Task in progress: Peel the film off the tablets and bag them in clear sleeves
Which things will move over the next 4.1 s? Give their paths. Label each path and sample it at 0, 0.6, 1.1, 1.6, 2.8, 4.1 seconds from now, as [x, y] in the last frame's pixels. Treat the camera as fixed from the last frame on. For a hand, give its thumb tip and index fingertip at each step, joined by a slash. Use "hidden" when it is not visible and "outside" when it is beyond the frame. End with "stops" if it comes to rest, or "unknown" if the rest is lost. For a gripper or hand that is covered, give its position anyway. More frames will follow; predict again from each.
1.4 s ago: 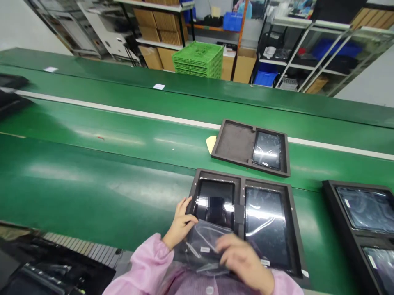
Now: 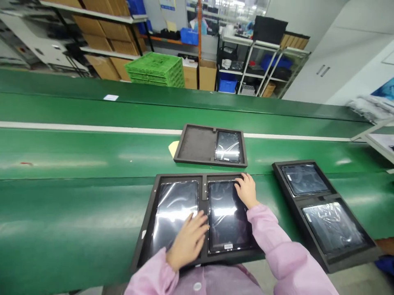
clear screen film with white label: [228, 216] [226, 234] [224, 217] [224, 193] [229, 216] [228, 216]
left hand: [197, 233]/[206, 225] [210, 221]/[210, 222] [202, 217]/[209, 195] [200, 212]/[208, 195] [209, 220]/[206, 207] [208, 203]/[213, 195]
right hand: [236, 184]/[234, 183] [249, 223]/[246, 227] [243, 226]/[232, 223] [237, 194]/[234, 198] [248, 209]/[248, 201] [244, 206]/[239, 199]

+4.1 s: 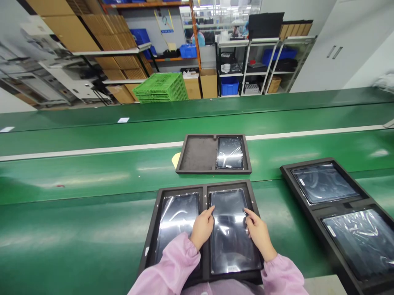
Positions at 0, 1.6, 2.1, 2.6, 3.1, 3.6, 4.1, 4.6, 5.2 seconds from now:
gray tablet with black screen: [177, 225] [177, 225] [177, 225] [180, 240] [172, 240] [161, 246] [158, 251] [193, 236] [181, 240]
gray tablet with black screen: [232, 230] [231, 230] [188, 235] [177, 239] [165, 252] [155, 257] [152, 260] [178, 242] [170, 243]
clear screen film with white label: [232, 230] [231, 231] [187, 236] [177, 239] hidden hidden hidden [175, 244] hidden
left hand: [209, 216]/[215, 207] [226, 267]/[229, 248] [154, 243]/[155, 234] [155, 241]/[157, 236] [126, 286]/[142, 251] [121, 290]/[138, 253] [120, 290]/[136, 253] [161, 208]/[172, 205] [166, 201]/[169, 190]

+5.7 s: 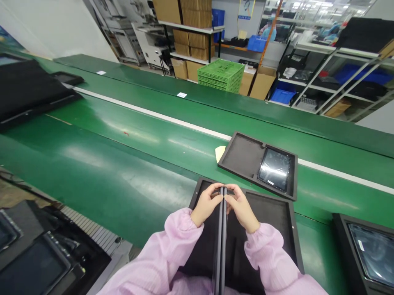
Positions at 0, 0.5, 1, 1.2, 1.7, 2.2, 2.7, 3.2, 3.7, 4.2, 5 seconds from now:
gray tablet with black screen: [223, 240] [223, 243] [222, 247] [221, 246] [222, 245] [221, 246] [223, 245] [226, 236] [248, 250] [255, 240] outside
gray tablet with black screen: [219, 240] [219, 243] [217, 248] [217, 247] [217, 247] [217, 247] [218, 246] [221, 237] [242, 253] [244, 243] outside
clear screen film with white label: hidden hidden hidden hidden hidden hidden hidden hidden hidden [243, 244] outside
left hand: [223, 196]/[224, 187] [222, 202]/[223, 186] [222, 207]/[222, 184] [222, 207]/[221, 184] [222, 207]/[222, 184] [222, 206]/[222, 185] [223, 201]/[223, 185] unknown
right hand: [224, 196]/[224, 189] [225, 205]/[224, 188] [223, 209]/[224, 186] [224, 209]/[224, 185] [223, 208]/[225, 185] [223, 207]/[224, 186] [224, 202]/[225, 186] [232, 234]/[231, 213] [238, 201]/[231, 186] [245, 265]/[239, 254] outside

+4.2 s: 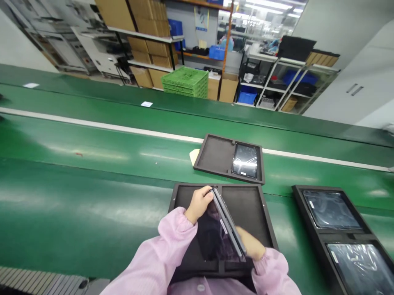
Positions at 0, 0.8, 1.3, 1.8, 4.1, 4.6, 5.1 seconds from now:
gray tablet with black screen: [230, 223] outside outside [269, 264] [252, 267] [258, 257] [248, 231]
gray tablet with black screen: [220, 228] outside outside [261, 262] [251, 280] [252, 261] [243, 235]
clear screen film with white label: [219, 229] outside outside [261, 262] hidden hidden hidden
clear wrinkled plastic film: hidden hidden hidden hidden hidden [258, 257] [222, 237]
left hand: [213, 192]/[215, 196] [269, 241]/[251, 239] [272, 261]/[254, 236] [242, 225]/[238, 223] [232, 249]/[232, 268] [241, 275]/[239, 251] [234, 254]/[231, 239]
right hand: [221, 246]/[217, 239] outside/[257, 270] outside/[256, 281] [287, 292]/outside outside/[321, 282] [287, 232]/[284, 232] [233, 275]/[233, 279]

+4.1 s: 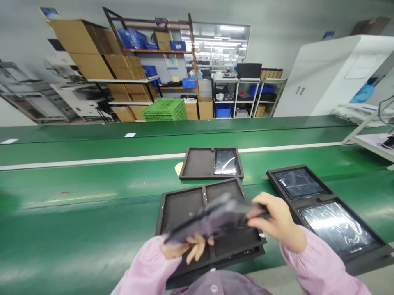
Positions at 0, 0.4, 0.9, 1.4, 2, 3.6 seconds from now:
gray tablet with black screen: [212, 217] [226, 218] [222, 207] [222, 214] [234, 214] hidden
gray tablet with black screen: [212, 225] [221, 222] [217, 210] [214, 216] [184, 219] hidden
clear wrinkled plastic film: hidden [225, 219] [194, 210] [213, 207] [231, 210] hidden
clear wrinkled plastic film: hidden hidden hidden hidden [183, 219] [205, 206]
left hand: [202, 216]/[207, 232] [212, 232]/[213, 220] [210, 225]/[207, 216] [208, 229]/[208, 220] [183, 224]/[182, 222] unknown
right hand: [246, 215]/[249, 206] [243, 194]/[244, 197] [202, 230]/[206, 238] [226, 215]/[235, 225] [242, 201]/[236, 198] [214, 225]/[227, 235]

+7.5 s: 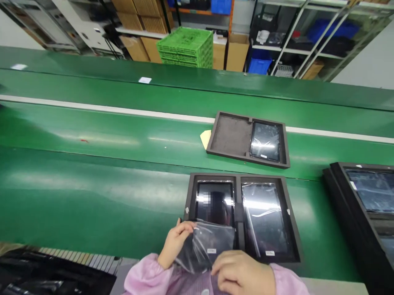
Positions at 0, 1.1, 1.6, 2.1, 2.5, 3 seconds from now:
clear screen film with white label: [206, 247] [215, 195] [231, 205] [253, 219] stops
clear screen film with white label: [266, 220] [266, 220] [266, 220] [266, 220] [266, 220] [269, 246]
left hand: [191, 227]/[193, 229] [188, 209]/[198, 207] unknown
right hand: [220, 277]/[221, 284] [232, 205]/[225, 203] [286, 224]/[292, 216] [294, 240]/[288, 235] [281, 195]/[279, 189] [277, 255]/[274, 262]

